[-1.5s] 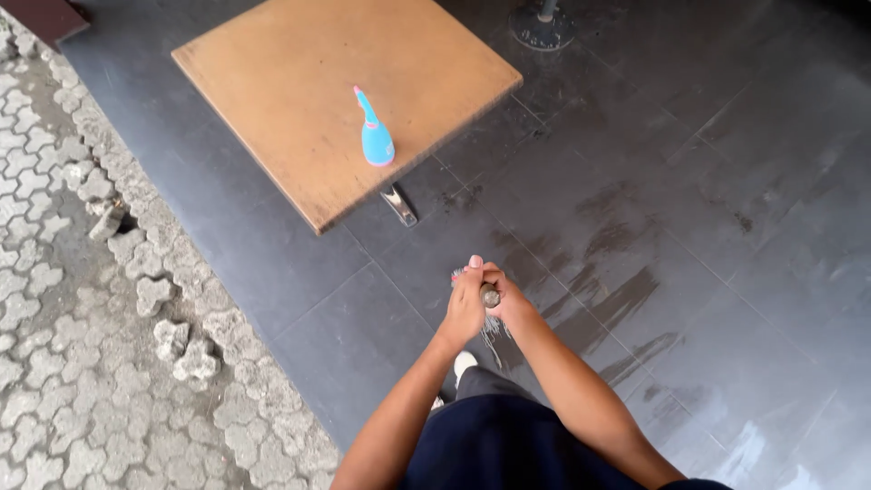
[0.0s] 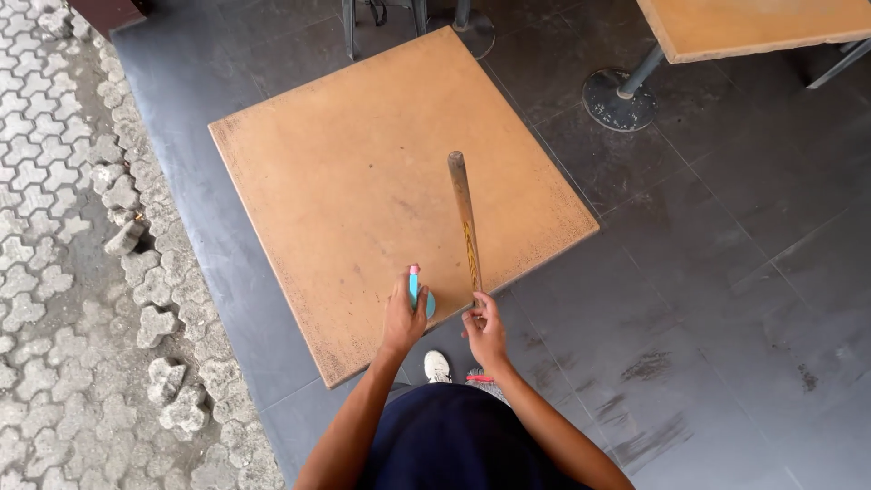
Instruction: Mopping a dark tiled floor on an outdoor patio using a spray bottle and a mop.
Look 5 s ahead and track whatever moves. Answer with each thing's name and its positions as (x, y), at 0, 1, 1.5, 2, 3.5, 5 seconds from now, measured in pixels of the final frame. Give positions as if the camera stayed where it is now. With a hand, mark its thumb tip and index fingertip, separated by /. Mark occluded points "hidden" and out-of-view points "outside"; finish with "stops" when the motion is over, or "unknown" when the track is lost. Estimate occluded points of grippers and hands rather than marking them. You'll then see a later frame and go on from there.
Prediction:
string mop with wooden handle: (475, 279) (473, 260) stops
blue and pink spray bottle: (421, 295) outside outside outside outside outside
left hand: (424, 288)/(416, 268) outside outside outside outside outside
right hand: (466, 316)/(476, 293) outside/(470, 482) outside outside outside outside

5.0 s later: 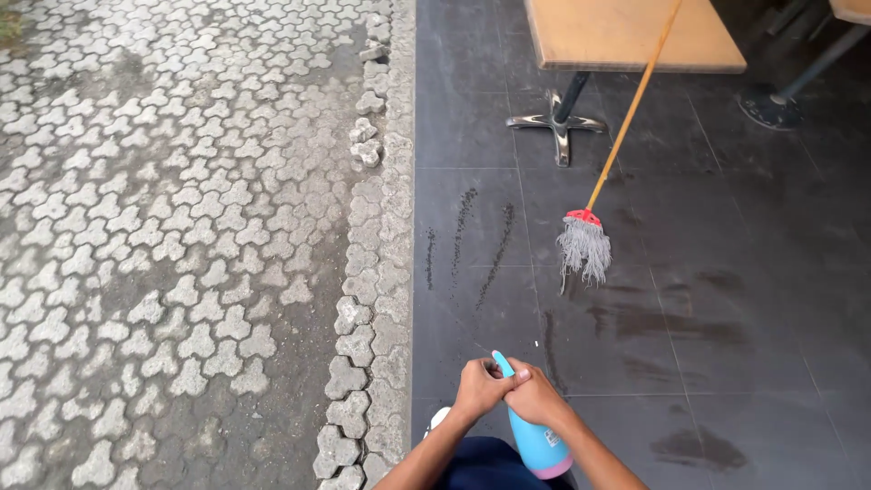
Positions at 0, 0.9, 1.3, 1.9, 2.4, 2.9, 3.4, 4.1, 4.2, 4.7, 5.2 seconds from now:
blue and pink spray bottle: (533, 433) (651, 426) (671, 430) outside outside outside outside outside outside outside outside
left hand: (525, 375)/(499, 385) (625, 381)/(605, 386) (652, 385)/(626, 389) (672, 437)/(643, 434) outside outside outside outside outside outside outside
right hand: (510, 389)/(502, 378) (620, 395)/(602, 381) (651, 399)/(611, 375) (664, 447)/(646, 429) outside outside outside outside outside outside outside

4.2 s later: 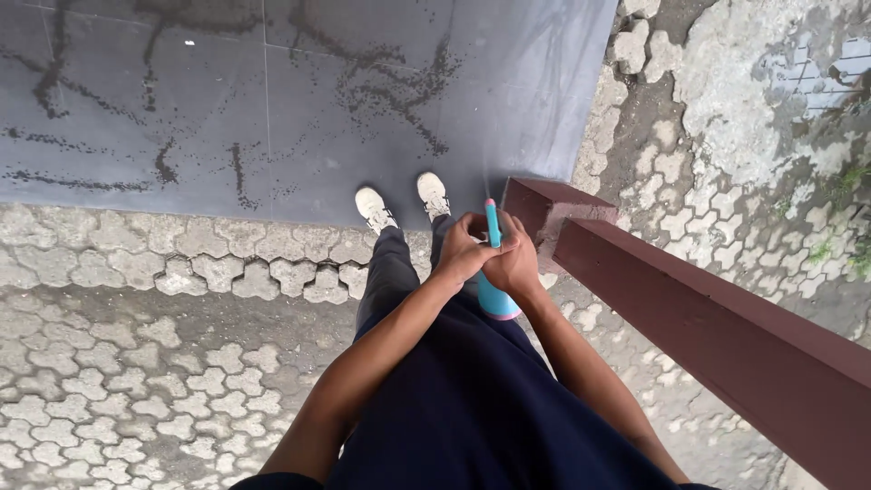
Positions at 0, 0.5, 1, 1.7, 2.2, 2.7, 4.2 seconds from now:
blue and pink spray bottle: (497, 286) (367, 292) (480, 270) (538, 300) (421, 241) (314, 261) outside
left hand: (514, 245)/(495, 225) (325, 261)/(309, 260) (463, 218)/(447, 220) (581, 272)/(561, 244) (386, 209)/(366, 208) (236, 265)/(236, 260) outside
right hand: (483, 240)/(484, 215) (297, 285)/(264, 274) (437, 240)/(417, 224) (567, 264)/(575, 236) (358, 230)/(343, 223) (234, 291)/(202, 286) outside

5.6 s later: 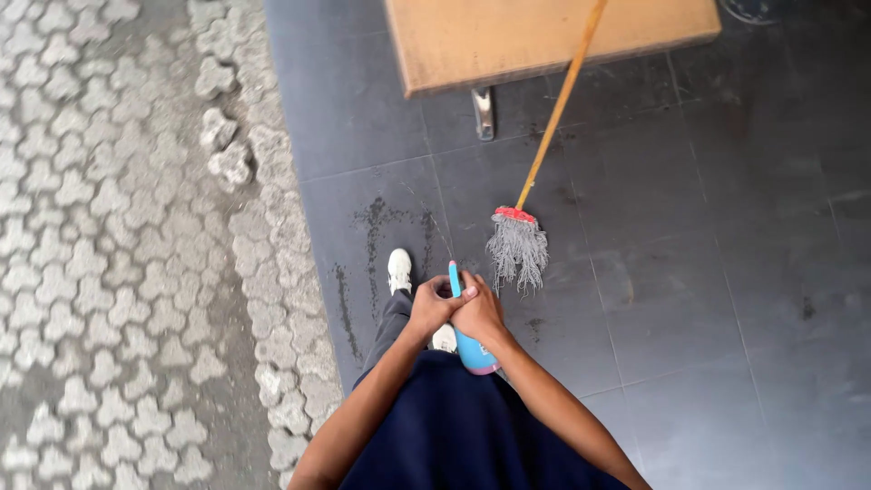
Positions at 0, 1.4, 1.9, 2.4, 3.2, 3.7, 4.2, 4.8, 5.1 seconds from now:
string mop with wooden handle: (555, 120) (555, 120) (555, 120) (555, 120) (567, 88) (555, 4) (543, 13) (577, 110) (542, 179)
blue and pink spray bottle: (471, 340) (481, 76) stops
square wooden table: (551, 34) (551, 34) (551, 34) (551, 34) outside outside outside outside outside
left hand: (475, 295)/(460, 286) (500, 49)/(463, 3) (472, 59)/(476, 5) (464, 30)/outside (473, 3)/outside outside outside outside (633, 83)/(625, 101)
right hand: (462, 302)/(457, 278) (511, 54)/(519, 87) (531, 33)/(530, 56) (562, 5)/(566, 6) outside outside outside outside (591, 108)/(591, 111)

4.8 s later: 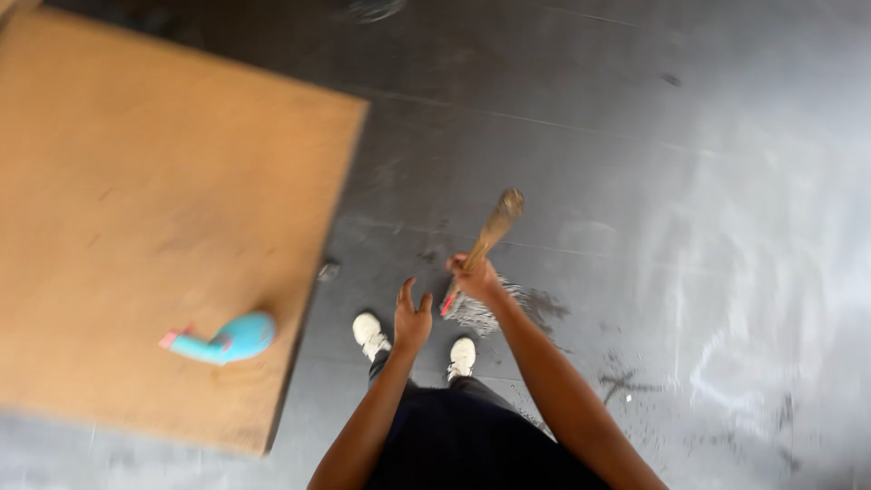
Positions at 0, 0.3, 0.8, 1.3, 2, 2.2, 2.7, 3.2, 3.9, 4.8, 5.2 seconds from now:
string mop with wooden handle: (472, 263) (553, 333) (588, 412) outside outside outside outside outside outside outside outside
left hand: (428, 294)/(415, 278) (572, 321)/(575, 322) (598, 395)/(595, 405) outside/(595, 489) outside outside outside outside outside outside outside
right hand: (451, 267)/(450, 262) (544, 326)/(543, 324) (602, 421)/(602, 413) outside outside outside outside outside outside outside outside

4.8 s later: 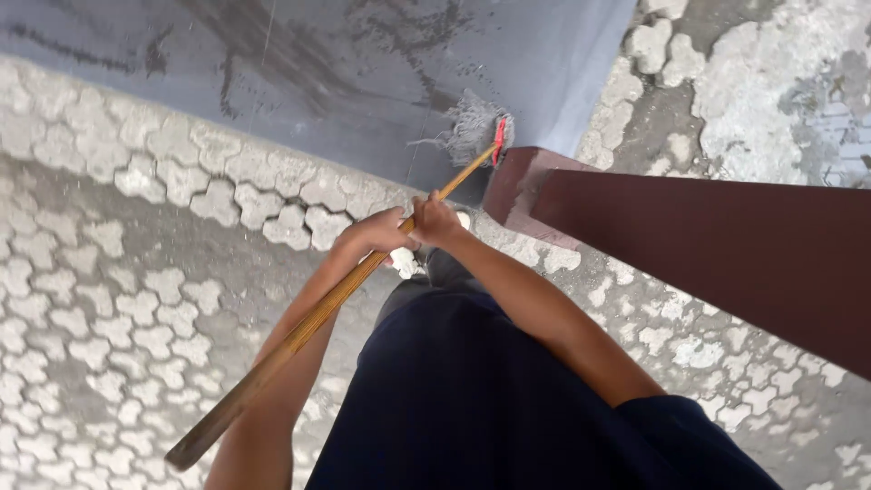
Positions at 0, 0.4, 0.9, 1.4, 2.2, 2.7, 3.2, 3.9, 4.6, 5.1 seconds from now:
string mop with wooden handle: (401, 231) (339, 293) (354, 290) (406, 129) (310, 242) (317, 216) (325, 43) (230, 229) (222, 85) outside
left hand: (416, 250)/(400, 212) (341, 303)/(343, 294) (352, 305)/(355, 303) (409, 125)/(408, 121) (289, 247)/(305, 259) (311, 228)/(316, 228) (314, 46)/(318, 52) (208, 258)/(218, 242) (198, 104)/(213, 97) outside
right hand: (415, 223)/(417, 210) (350, 286)/(355, 272) (364, 281)/(360, 273) (416, 111)/(412, 110) (324, 236)/(324, 235) (324, 203)/(321, 191) (344, 34)/(329, 18) (245, 218)/(237, 215) (244, 77)/(238, 75) outside

